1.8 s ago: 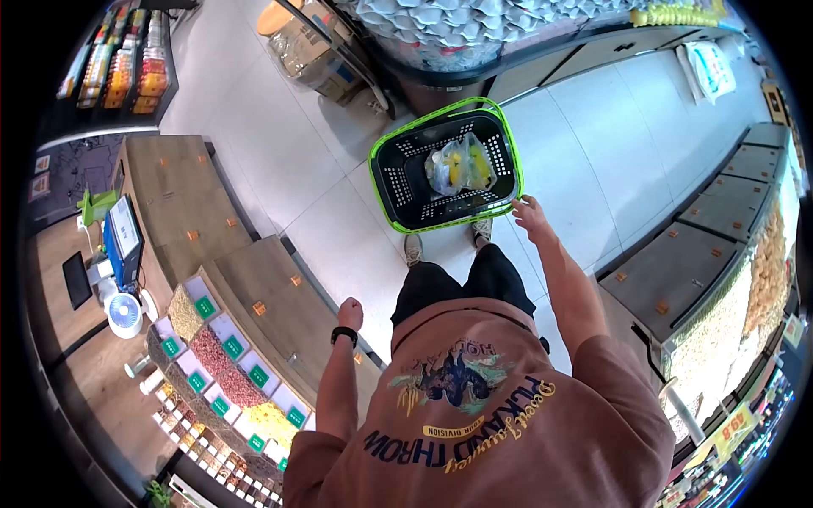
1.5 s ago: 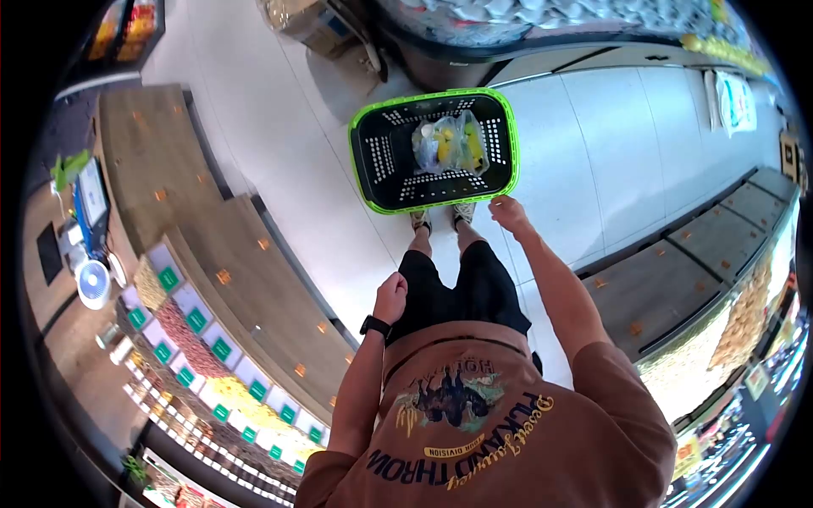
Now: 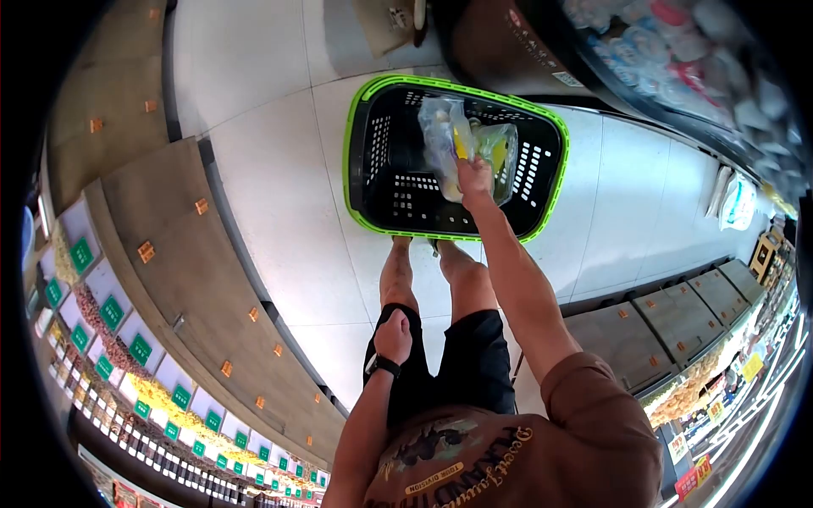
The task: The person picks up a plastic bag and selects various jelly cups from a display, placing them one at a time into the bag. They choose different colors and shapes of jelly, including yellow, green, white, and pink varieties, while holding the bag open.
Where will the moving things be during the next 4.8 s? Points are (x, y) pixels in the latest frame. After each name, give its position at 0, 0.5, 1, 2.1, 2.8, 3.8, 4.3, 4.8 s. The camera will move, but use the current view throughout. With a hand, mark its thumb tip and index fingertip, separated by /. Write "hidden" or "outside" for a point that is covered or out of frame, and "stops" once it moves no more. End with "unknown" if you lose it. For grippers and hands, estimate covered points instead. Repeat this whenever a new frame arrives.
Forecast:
clear plastic bag of jellies: (447, 144) (493, 359) (548, 390) (717, 398) (744, 355) (775, 327) (780, 340) (773, 356)
purple jelly spout pouch: hidden (502, 344) (557, 382) (706, 390) (715, 324) (774, 307) (785, 322) hidden
left hand: (404, 316)/(404, 320) (418, 328)/(387, 300) (485, 322)/(482, 323) (739, 407)/(736, 401) (777, 384)/(768, 400) (783, 365)/(785, 333) (783, 371)/(778, 383) (767, 396)/(754, 414)
right hand: (458, 161)/(458, 159) (544, 424)/(535, 424) (613, 452)/(593, 458) (739, 389)/(724, 393) (748, 339)/(746, 322) (795, 329)/(798, 325) unknown

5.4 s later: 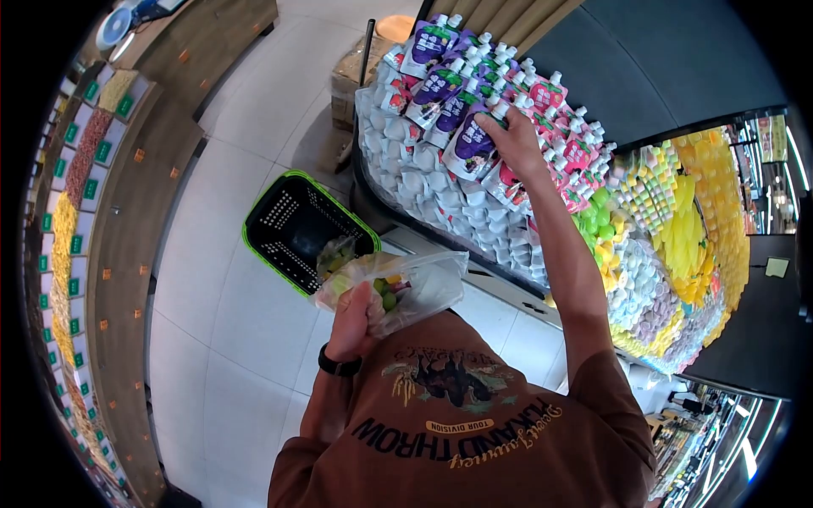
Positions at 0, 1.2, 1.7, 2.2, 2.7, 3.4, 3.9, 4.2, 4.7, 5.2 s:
clear plastic bag of jellies: (394, 287) (422, 281) (437, 298) (500, 349) (546, 375) (564, 349) (585, 350) (585, 346) (587, 350) (579, 353)
yellow jelly cup: hidden hidden (449, 303) (524, 362) (569, 383) (632, 310) (632, 253) stops
pink jelly spout pouch: hidden hidden hidden (508, 353) (551, 381) (567, 348) (590, 344) (588, 342) hidden hidden
left hand: (365, 283)/(367, 306) (392, 269)/(392, 291) (419, 275)/(434, 282) (485, 326)/(493, 326) (537, 358)/(540, 359) (551, 339)/(556, 340) (572, 344)/(571, 362) (569, 343)/(569, 359) (574, 347)/(572, 364) (564, 350)/(571, 353)
right hand: (477, 117)/(481, 115) (401, 276)/(400, 268) (449, 317)/(453, 292) (525, 375)/(532, 357) (573, 388)/(578, 380) (634, 313)/(641, 310) (638, 262)/(644, 258) (649, 288)/(651, 284) (555, 347)/(548, 343) (527, 331)/(523, 323)

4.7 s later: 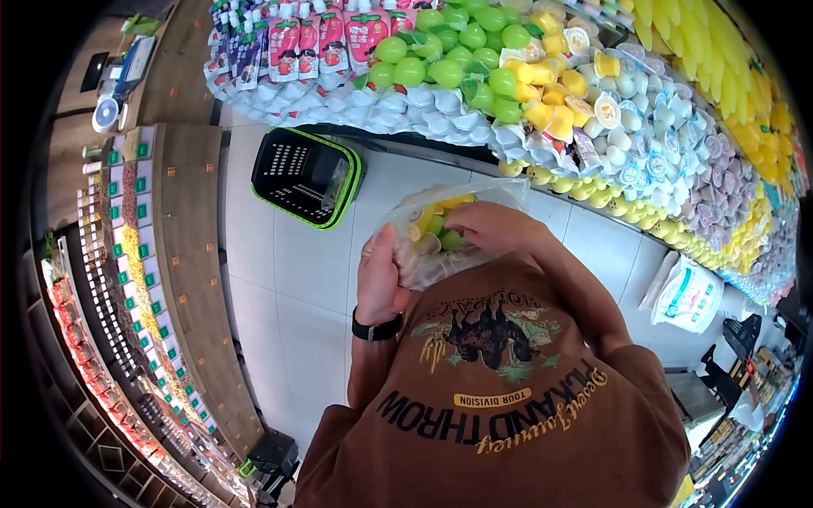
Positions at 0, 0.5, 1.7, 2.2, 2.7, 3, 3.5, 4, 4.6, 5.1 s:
clear plastic bag of jellies: (447, 229) (431, 234) (424, 244) (442, 232) (451, 230) (451, 224) (435, 238) (428, 245) (423, 237) (416, 239)
yellow banana-shaped jelly: hidden hidden (420, 236) (649, 120) hidden outside hidden hidden hidden hidden
green grape-shaped jelly: hidden hidden hidden hidden hidden hidden (429, 230) (434, 233) (440, 233) (454, 39)
pink jelly spout pouch: hidden hidden hidden (462, 226) (471, 223) (471, 220) (448, 227) hidden hidden (422, 227)
green grape-shaped jelly: hidden hidden hidden hidden hidden hidden (434, 245) (437, 253) (424, 249) (413, 245)
left hand: (389, 220)/(392, 251) (382, 226)/(401, 232) (378, 230)/(391, 244) (374, 231)/(385, 250) (380, 237)/(386, 265) (384, 235)/(392, 264) (384, 231)/(390, 252) (388, 239)/(407, 223) (372, 231)/(392, 217) (366, 234)/(385, 218)
right hand: (459, 231)/(446, 224) (420, 210)/(416, 200) (426, 245)/(423, 224) (683, 123)/(691, 95) unknown

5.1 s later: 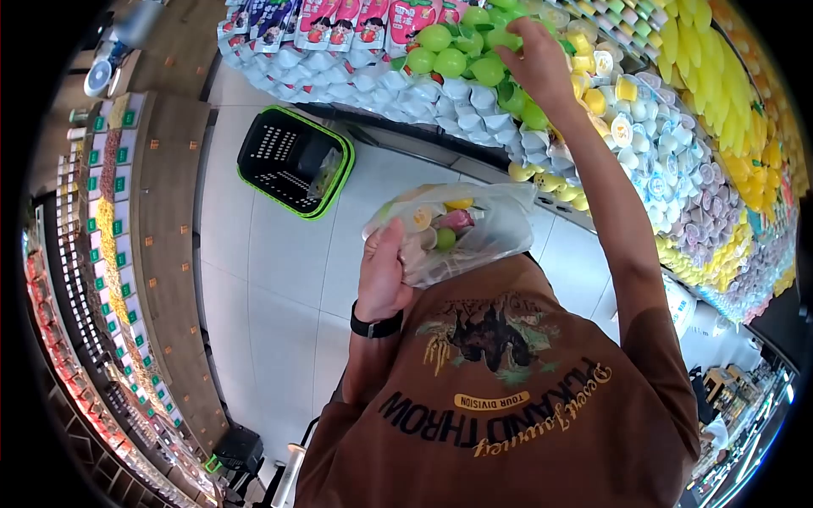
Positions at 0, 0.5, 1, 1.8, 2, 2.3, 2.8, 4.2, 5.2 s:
clear plastic bag of jellies: (448, 231) (438, 235) (456, 234) (449, 238) (454, 231) (447, 231) (438, 228) (356, 214) (444, 235)
pink jelly spout pouch: (456, 220) (451, 223) (461, 223) (456, 232) (454, 229) (476, 212) (474, 211) (392, 27) (392, 27)
green grape-shaped jelly: (445, 237) (443, 240) (456, 240) (446, 247) (452, 247) (454, 242) (443, 235) (373, 222) (438, 241)
left hand: (395, 221)/(416, 207) (389, 226)/(413, 213) (415, 218)/(436, 220) (407, 223)/(428, 209) (414, 221)/(434, 210) (427, 220)/(448, 208) (410, 215)/(430, 210) (337, 208)/(348, 217) (409, 216)/(401, 242)
right hand: (500, 46)/(510, 25) (470, 214)/(462, 206) (466, 218)/(455, 221) (453, 226)/(441, 221) (471, 240)/(460, 228) (486, 205)/(496, 199) (479, 224)/(468, 209) (363, 43)/(361, 31) (444, 223)/(437, 215)

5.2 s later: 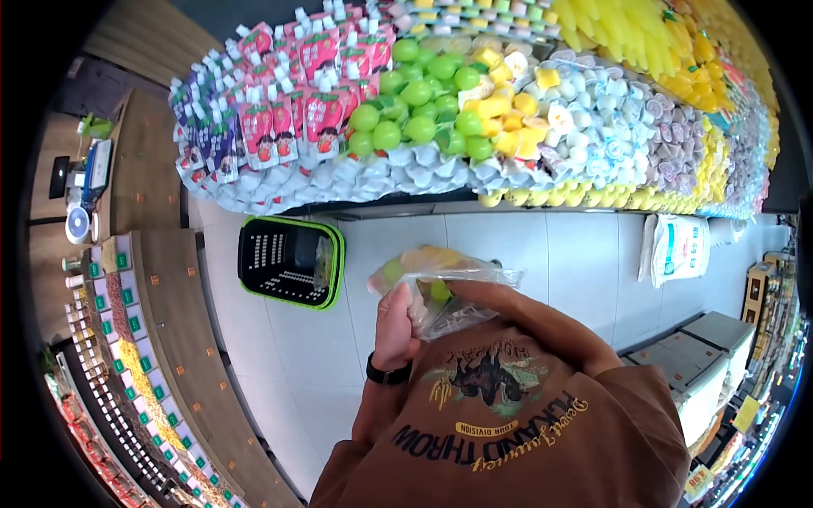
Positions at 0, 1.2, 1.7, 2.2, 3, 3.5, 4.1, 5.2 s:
clear plastic bag of jellies: (440, 287) (456, 273) (452, 258) (530, 282) (640, 326) (662, 285) (682, 238) (682, 228)
green grape-shaped jelly: (440, 292) (470, 121) (469, 124) (469, 124) hidden hidden hidden hidden
orange-yellow mango-shaped jelly: hidden hidden hidden hidden (670, 324) (710, 278) (729, 154) hidden
left hand: (404, 283)/(406, 308) (436, 264)/(441, 285) (423, 248)/(434, 258) (504, 266)/(519, 267) (633, 306)/(635, 305) (655, 267)/(657, 276) (672, 237)/(676, 252) (668, 233)/(674, 247)
right hand: (436, 277)/(428, 272) (466, 96)/(469, 93) (501, 241)/(496, 237) (516, 260)/(507, 248) (673, 333)/(670, 316) (719, 287)/(711, 273) (737, 161)/(733, 148) (735, 104)/(735, 96)

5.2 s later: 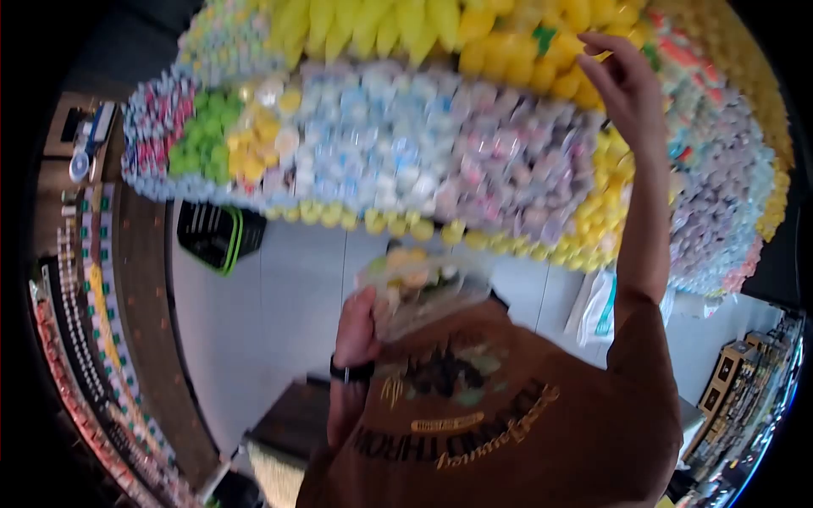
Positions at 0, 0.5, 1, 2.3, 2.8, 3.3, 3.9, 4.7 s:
clear plastic bag of jellies: (423, 287) (426, 301) (394, 303) (267, 277) (281, 271) (294, 279) (307, 272) (323, 269)
yellow jelly cup: hidden (410, 284) (408, 287) (258, 151) stops
left hand: (369, 285)/(373, 308) (376, 290)/(374, 315) (351, 291)/(357, 312) (261, 275)/(268, 281) (265, 263)/(280, 260) (280, 266)/(283, 276) (291, 258)/(291, 274) (300, 259)/(300, 276)
right hand: (584, 57)/(585, 40) (421, 291)/(418, 272) (413, 303)/(403, 271) (248, 145)/(243, 125) (290, 264)/(286, 262) (312, 264)/(313, 252) (342, 267)/(342, 249) (370, 216)/(372, 200)

